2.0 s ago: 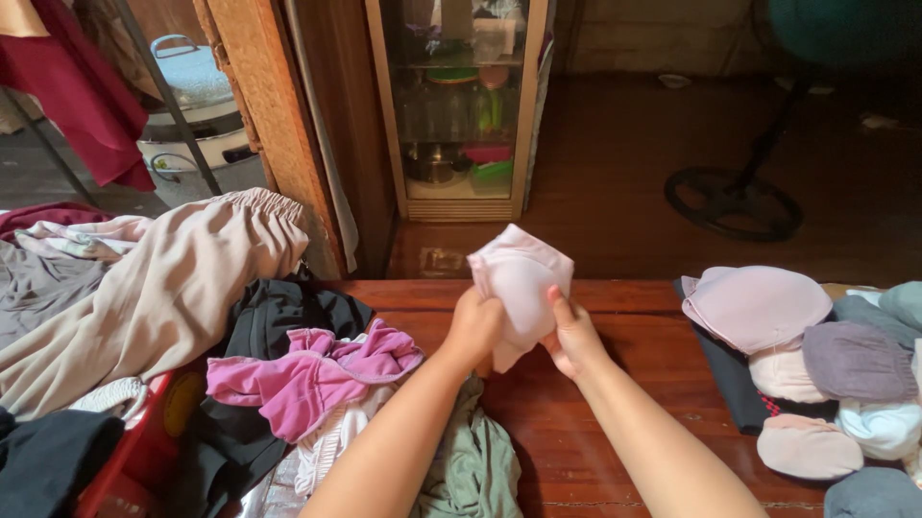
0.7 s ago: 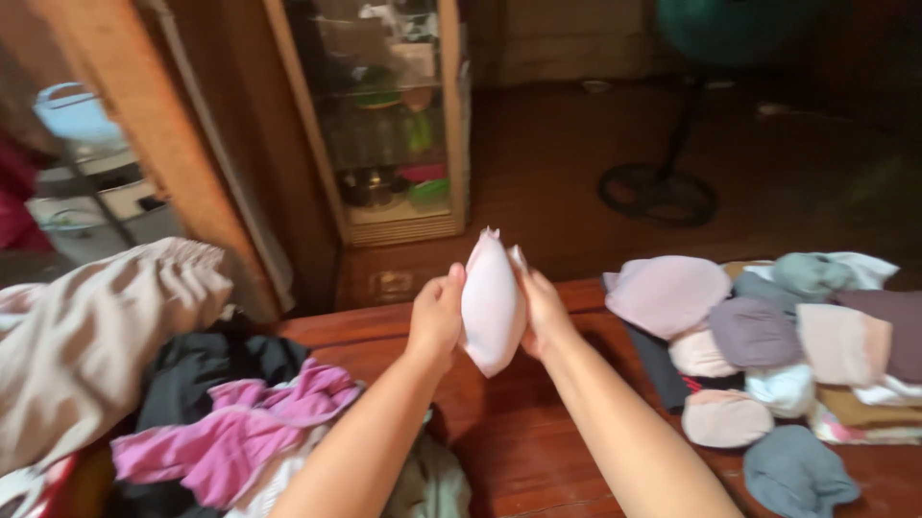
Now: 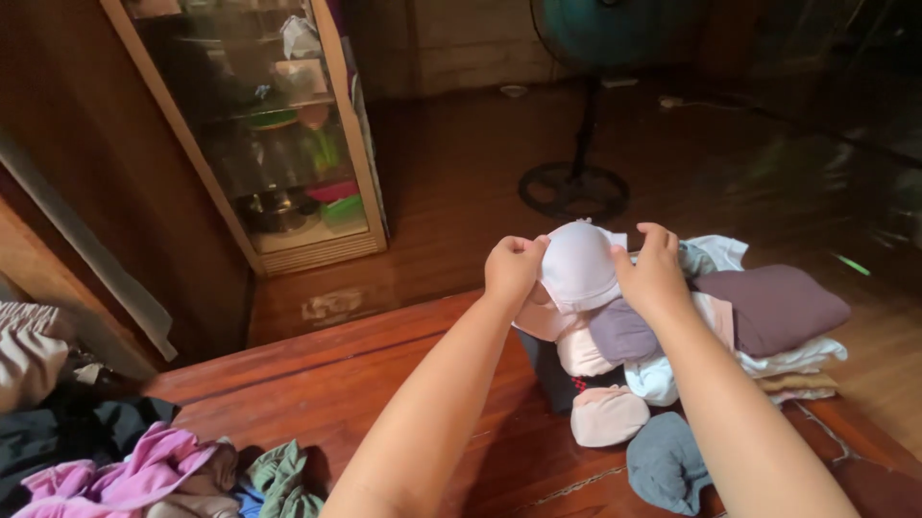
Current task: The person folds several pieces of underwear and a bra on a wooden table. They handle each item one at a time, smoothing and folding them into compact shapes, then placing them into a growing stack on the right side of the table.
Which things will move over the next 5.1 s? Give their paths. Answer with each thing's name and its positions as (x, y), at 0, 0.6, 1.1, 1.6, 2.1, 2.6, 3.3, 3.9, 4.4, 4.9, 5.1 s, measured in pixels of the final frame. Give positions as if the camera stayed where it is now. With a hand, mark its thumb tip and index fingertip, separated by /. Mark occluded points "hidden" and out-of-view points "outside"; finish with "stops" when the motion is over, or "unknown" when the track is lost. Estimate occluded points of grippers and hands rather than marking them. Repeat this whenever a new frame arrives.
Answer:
pale pink padded bra: (581, 266) (581, 270) (581, 275) (498, 289) (429, 319) stops
magenta underwear: (115, 478) (115, 478) (115, 478) (115, 478) (106, 472) (294, 382) (355, 336) (378, 375) (369, 358) (383, 348) (377, 342)
left hand: (552, 242)/(542, 253) (543, 250)/(548, 248) (585, 265)/(563, 246) (521, 270)/(507, 232) (168, 462)/(126, 455) (189, 451)/(176, 438) (215, 312)/(242, 315) (227, 369)/(230, 360) (289, 359)/(308, 314) (198, 357)/(190, 349) (146, 359)/(144, 346)
right hand: (616, 249)/(643, 229) (624, 312)/(612, 274) (612, 301)/(610, 253) (551, 288)/(545, 235) (292, 431)/(275, 407) (313, 353)/(289, 338) (408, 357)/(394, 327) (452, 347)/(437, 310) (323, 433)/(326, 420) (467, 287)/(464, 308) (498, 292)/(497, 288)

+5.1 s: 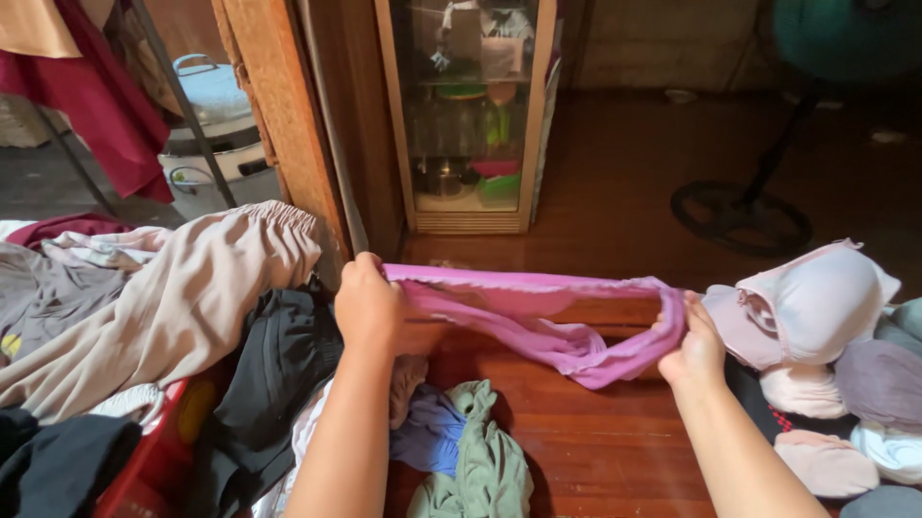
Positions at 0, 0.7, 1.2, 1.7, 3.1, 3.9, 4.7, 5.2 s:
magenta underwear: (540, 321) (504, 323) (517, 336) (523, 323) (525, 373) (528, 364) (531, 342) (538, 353)
left hand: (380, 281)/(378, 270) (371, 284)/(387, 273) (358, 291)/(349, 308) (333, 273)/(323, 287) (397, 309)/(409, 307) (397, 299)/(404, 298) (480, 366)/(498, 355) (503, 381)/(472, 346)
right hand: (688, 301)/(687, 297) (612, 334)/(611, 315) (688, 300)/(683, 308) (762, 283)/(773, 274) (568, 488)/(522, 450) (630, 343)/(614, 313) (562, 357)/(554, 341) (556, 460)/(522, 365)

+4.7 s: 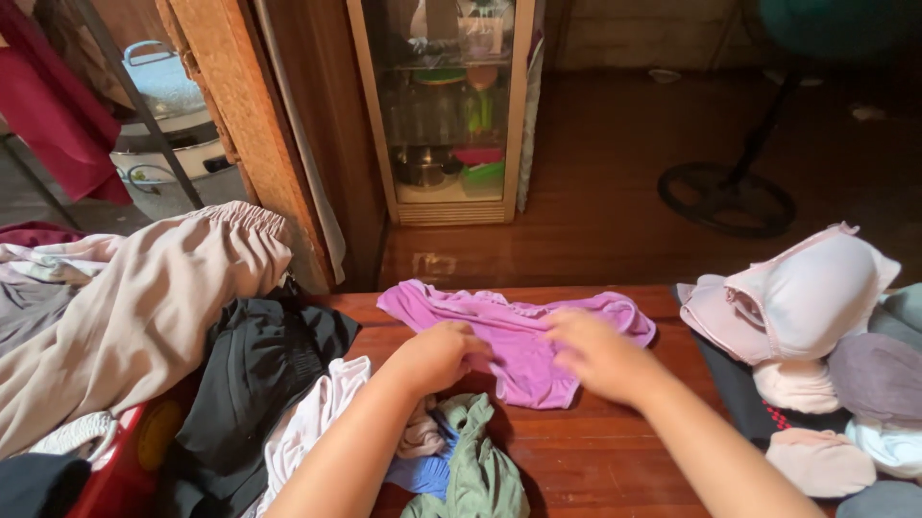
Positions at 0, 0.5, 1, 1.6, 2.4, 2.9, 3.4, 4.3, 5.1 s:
magenta underwear: (521, 340) (530, 353) (527, 373) (541, 398) (509, 371) (499, 369) (494, 373) (523, 367) (514, 351)
olive green garment: (475, 465) (475, 465) outside (371, 473) stops
left hand: (469, 368)/(488, 355) (493, 386)/(460, 348) (393, 508)/(428, 453) (456, 335)/(461, 303) (400, 329)/(404, 320) (367, 318)/(371, 313) (357, 311)/(360, 305) (384, 298)/(385, 297) (398, 323)/(401, 323)
right hand: (554, 357)/(545, 339) (551, 470)/(513, 367) (525, 458)/(486, 407) (522, 402)/(498, 371) (604, 349)/(596, 324) (626, 359)/(598, 348) (610, 344)/(602, 342) (661, 304)/(654, 301) (633, 325)/(611, 316)

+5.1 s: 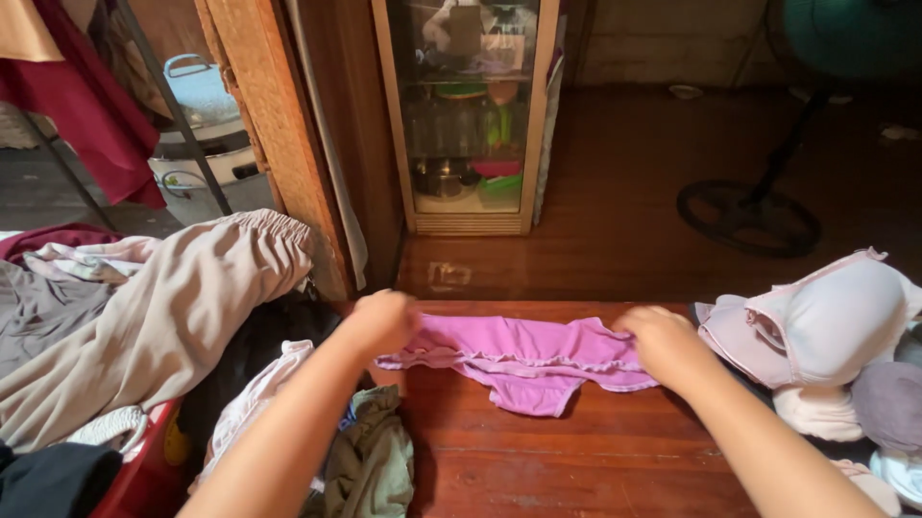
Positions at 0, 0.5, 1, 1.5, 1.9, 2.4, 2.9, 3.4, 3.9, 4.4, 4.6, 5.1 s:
magenta underwear: (521, 358) (532, 357) (544, 313) (535, 380) (537, 380) (530, 376) (530, 329) (524, 340) (527, 344) (526, 338) (536, 336) (546, 340)
left hand: (410, 326)/(413, 326) (454, 330)/(460, 315) (437, 327)/(448, 328) (412, 349)/(424, 354) (404, 355)/(402, 346) (507, 348)/(513, 349) (492, 334)/(504, 295) (405, 322)/(398, 322) (480, 299)/(459, 304) (472, 343)/(446, 337) (506, 324)/(477, 314) (534, 359)/(539, 338)
right hand: (639, 338)/(618, 329) (596, 332)/(589, 328) (641, 339)/(638, 350) (650, 389)/(644, 378) (660, 396)/(651, 338) (552, 351)/(537, 328) (574, 322)/(553, 297) (631, 339)/(650, 326) (577, 315)/(591, 297) (504, 357)/(491, 338) (511, 367)/(517, 363) (566, 353)/(580, 338)

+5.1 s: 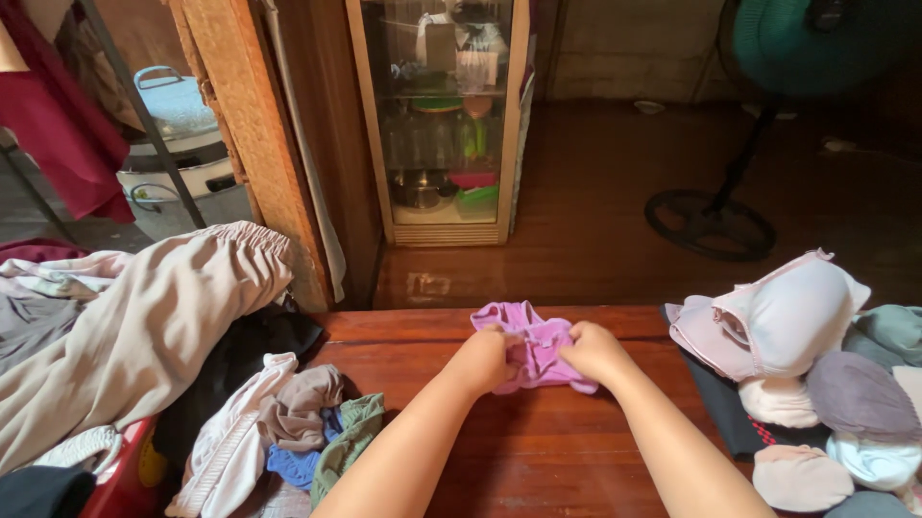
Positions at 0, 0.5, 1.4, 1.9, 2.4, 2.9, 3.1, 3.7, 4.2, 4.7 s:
magenta underwear: (530, 350) (508, 354) (504, 340) (528, 340) (517, 349) (516, 326) (528, 352) (501, 340) (518, 344) (515, 358)
left hand: (519, 368)/(523, 348) (500, 341)/(467, 340) (493, 310)/(494, 310) (523, 356)/(524, 354) (498, 338)/(500, 329) (516, 344)/(516, 332) (504, 338)/(509, 335) (474, 303)/(473, 304) (499, 315)/(492, 306) (510, 320)/(508, 331)
right hand: (550, 361)/(563, 346) (528, 352)/(522, 330) (506, 354)/(514, 325) (547, 314)/(523, 320) (524, 345)/(531, 302) (512, 343)/(515, 310) (532, 359)/(524, 322) (516, 339)/(524, 302) (539, 305)/(533, 311) (530, 317)/(524, 308)

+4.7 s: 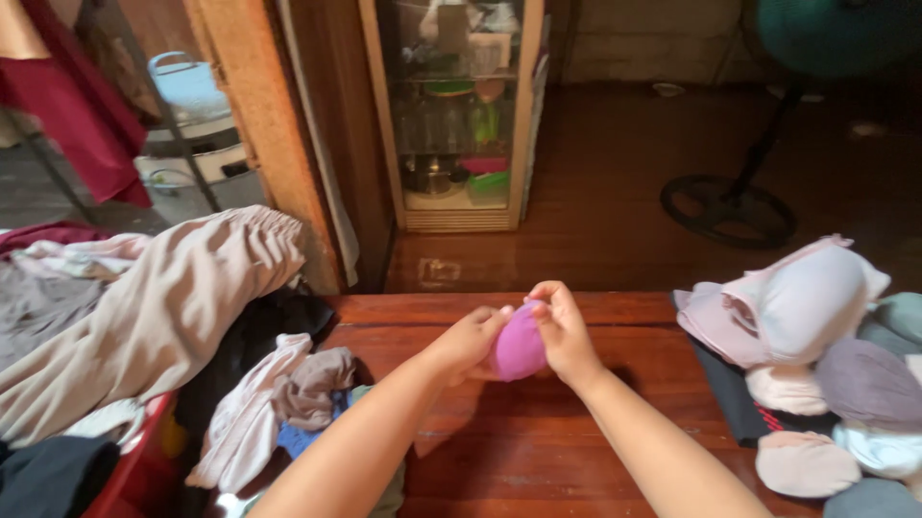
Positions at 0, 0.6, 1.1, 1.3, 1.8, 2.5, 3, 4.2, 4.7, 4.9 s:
magenta underwear: (521, 342) (627, 366) (646, 359) (661, 363) (701, 374) stops
taupe underwear: (313, 386) (313, 386) (313, 386) (313, 386) (310, 378) (509, 342) (531, 316) (526, 392) (519, 369) (520, 361)
left hand: (517, 306)/(516, 317) (586, 330)/(577, 318) (511, 342)/(516, 324) (338, 325)/(355, 312) (305, 382)/(302, 369) (516, 279)/(515, 274) (488, 270)/(487, 249) (507, 371)/(464, 315) (492, 415)/(492, 414) (497, 336)/(490, 335)
right hand: (537, 303)/(531, 294) (650, 344)/(641, 335) (665, 354)/(663, 363) (678, 352)/(675, 348) (423, 431)/(399, 393) (526, 319)/(529, 278) (570, 301)/(569, 268) (534, 386)/(535, 335) (559, 396)/(551, 409) (565, 321)/(560, 318)

